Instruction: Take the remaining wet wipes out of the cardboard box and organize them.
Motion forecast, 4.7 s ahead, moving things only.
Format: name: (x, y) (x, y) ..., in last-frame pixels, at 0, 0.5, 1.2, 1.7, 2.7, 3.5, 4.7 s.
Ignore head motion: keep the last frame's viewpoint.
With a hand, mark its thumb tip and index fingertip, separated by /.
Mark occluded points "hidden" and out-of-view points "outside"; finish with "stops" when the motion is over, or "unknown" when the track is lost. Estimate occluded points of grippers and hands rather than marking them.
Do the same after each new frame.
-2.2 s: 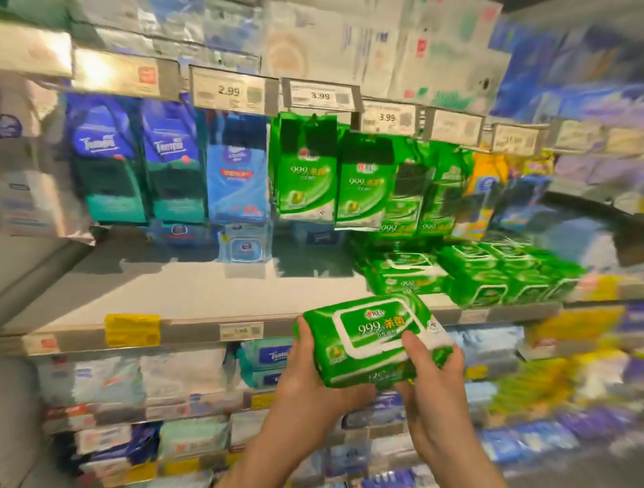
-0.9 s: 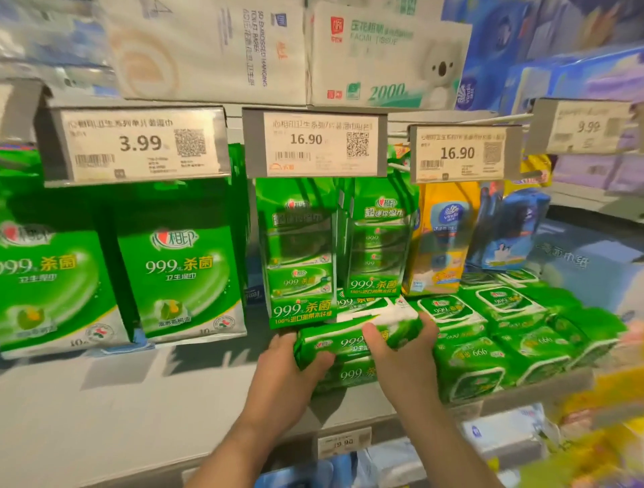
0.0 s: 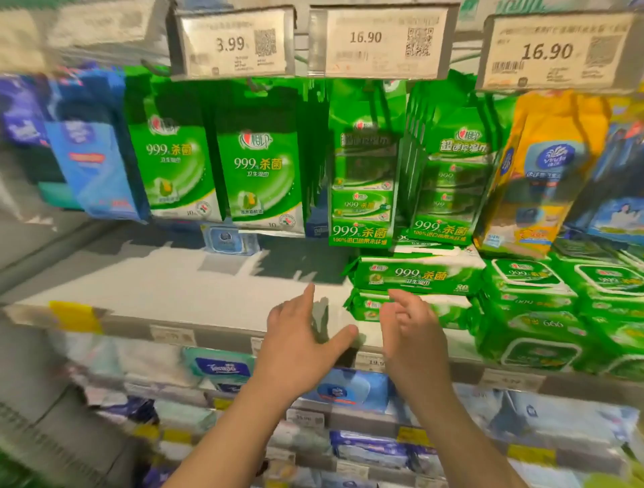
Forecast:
left hand: (352, 323)/(309, 279) (21, 473)/(13, 417) unknown
right hand: (386, 306)/(383, 293) (80, 416)/(93, 397) outside outside outside outside outside/(6, 451)

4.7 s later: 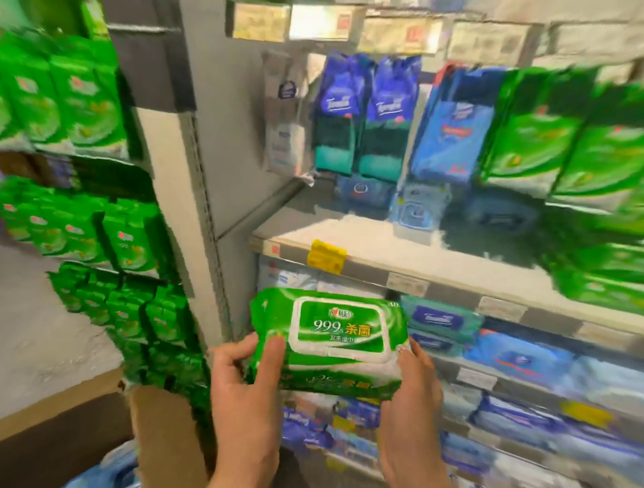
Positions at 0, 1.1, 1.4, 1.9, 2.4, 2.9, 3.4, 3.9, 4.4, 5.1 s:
green wet wipes pack with white lid: (332, 340) (536, 277) (573, 292) outside (643, 288) outside outside (642, 300) outside outside
left hand: (283, 329)/(265, 342) (493, 269)/(475, 241) (542, 277)/(520, 243) (603, 311)/(610, 250) (603, 313)/(584, 249) (616, 313)/(588, 260) (610, 310)/(608, 259) (613, 309)/(597, 274) (637, 350)/(564, 296) outside
right hand: (396, 347)/(397, 331) (601, 303)/(623, 278) (620, 299)/outside outside outside outside outside outside (639, 345)/outside outside/(336, 446)

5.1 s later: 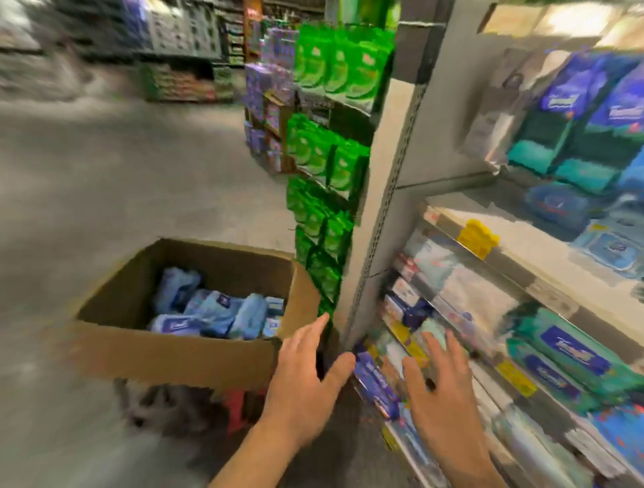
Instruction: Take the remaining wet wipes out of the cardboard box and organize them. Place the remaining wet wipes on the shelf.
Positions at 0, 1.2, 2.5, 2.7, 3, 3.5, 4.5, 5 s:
blue Tempo wet wipes pack: (216, 310) (216, 310) (216, 275) (250, 260) (346, 281) (546, 362) outside outside
left hand: (350, 354)/(326, 313) (182, 266)/(185, 275) (207, 282)/(208, 290) (240, 269)/(244, 277) (334, 280)/(340, 283) (541, 347)/(546, 342) outside outside
right hand: (404, 357)/(416, 324) (242, 266)/(251, 266) (255, 279)/(263, 283) (296, 262)/(296, 267) (384, 267)/(376, 288) (622, 385)/(590, 384) outside outside

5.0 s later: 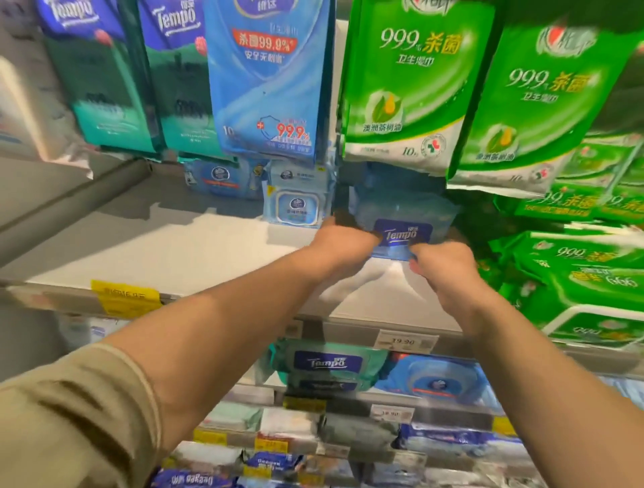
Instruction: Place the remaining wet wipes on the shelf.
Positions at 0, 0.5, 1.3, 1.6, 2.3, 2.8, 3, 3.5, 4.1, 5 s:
blue Tempo wet wipes pack: outside outside outside outside outside outside outside outside hidden (477, 421)
left hand: (382, 236)/(371, 226) (400, 238)/(387, 224) (308, 420)/(243, 336) unknown
right hand: (413, 254)/(415, 258) (409, 252)/(407, 253) (335, 370)/(327, 335) outside unknown

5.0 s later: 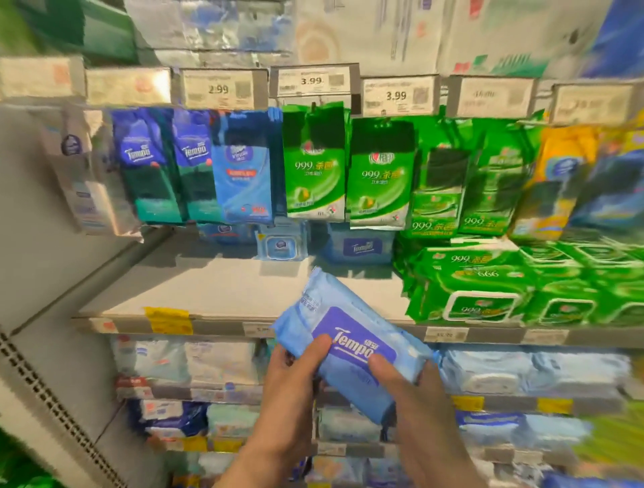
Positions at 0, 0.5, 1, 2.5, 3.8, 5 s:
blue Tempo wet wipes pack: (352, 344) (344, 280) (350, 283) (357, 258) stops
left hand: (337, 347)/(322, 327) (317, 286)/(302, 278) (327, 294)/(298, 277) (204, 389)/(163, 362) unknown
right hand: (358, 363)/(383, 340) (354, 287)/(368, 264) (364, 295)/(374, 268) (215, 375)/(215, 345) outside outside

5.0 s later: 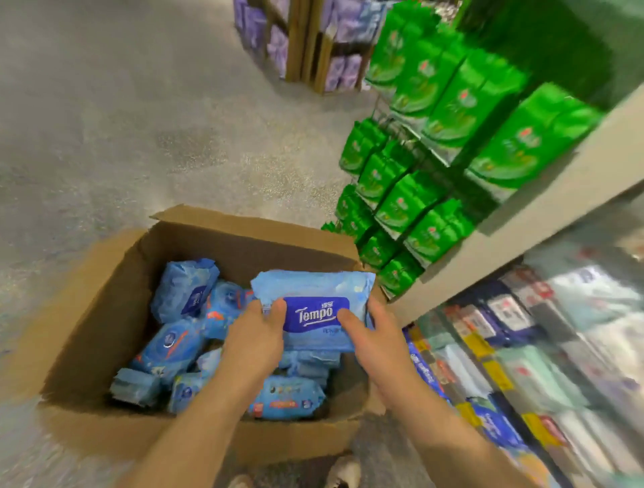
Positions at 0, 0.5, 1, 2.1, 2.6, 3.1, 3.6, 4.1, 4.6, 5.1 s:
blue Tempo wet wipes pack: (314, 310) outside outside outside outside outside outside outside hidden hidden
left hand: (279, 300)/(278, 325) outside/(635, 356) outside outside outside outside outside outside (467, 356)/(415, 312) (212, 280)/(203, 279)
right hand: (339, 308)/(342, 291) outside outside outside outside outside outside outside (530, 374)/(508, 338) (322, 330)/(322, 301)

